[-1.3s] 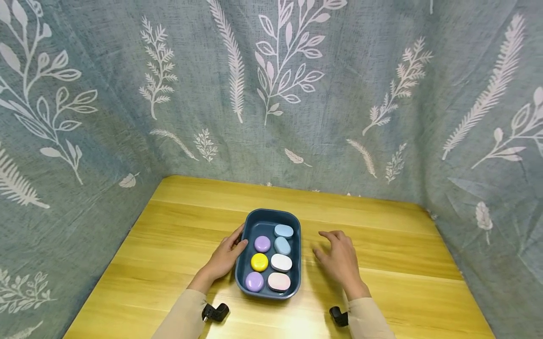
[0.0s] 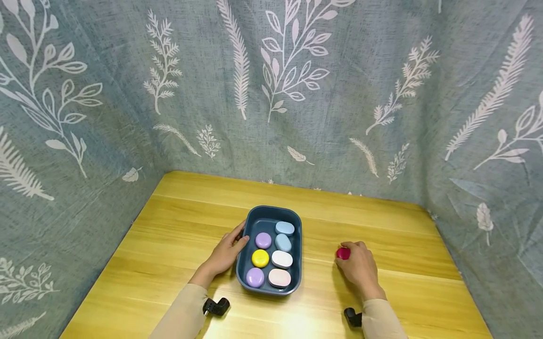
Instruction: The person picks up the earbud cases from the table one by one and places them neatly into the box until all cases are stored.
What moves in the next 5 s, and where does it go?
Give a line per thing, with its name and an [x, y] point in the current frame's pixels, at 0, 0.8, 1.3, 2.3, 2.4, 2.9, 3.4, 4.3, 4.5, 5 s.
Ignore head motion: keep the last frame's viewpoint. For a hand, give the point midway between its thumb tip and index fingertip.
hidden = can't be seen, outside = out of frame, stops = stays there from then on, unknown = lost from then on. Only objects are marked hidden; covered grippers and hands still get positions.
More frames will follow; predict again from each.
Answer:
round magenta earbud case: [344, 253] [343, 253] [341, 251] [335, 246] [334, 245] [331, 242] [328, 238] [316, 232] [313, 230] [306, 228]
right hand: [343, 249] [343, 249] [340, 247] [334, 241] [333, 240] [330, 237] [326, 233] [314, 228] [311, 227] [305, 225]

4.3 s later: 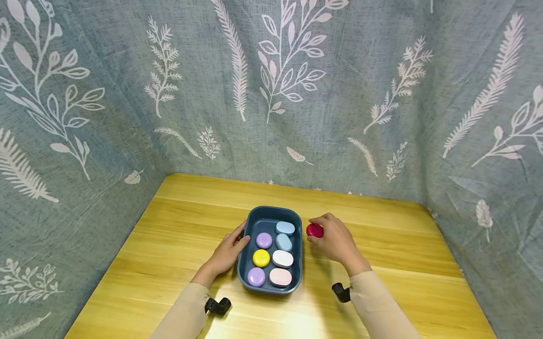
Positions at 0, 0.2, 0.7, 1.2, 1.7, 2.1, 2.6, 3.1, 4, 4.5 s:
round magenta earbud case: [315, 231] [312, 229] [306, 226] [295, 223] [288, 221] [285, 220] [280, 219] [274, 219] [268, 221] [266, 223]
right hand: [314, 227] [310, 226] [305, 224] [296, 221] [289, 219] [285, 218] [281, 218] [275, 218] [271, 219] [269, 221]

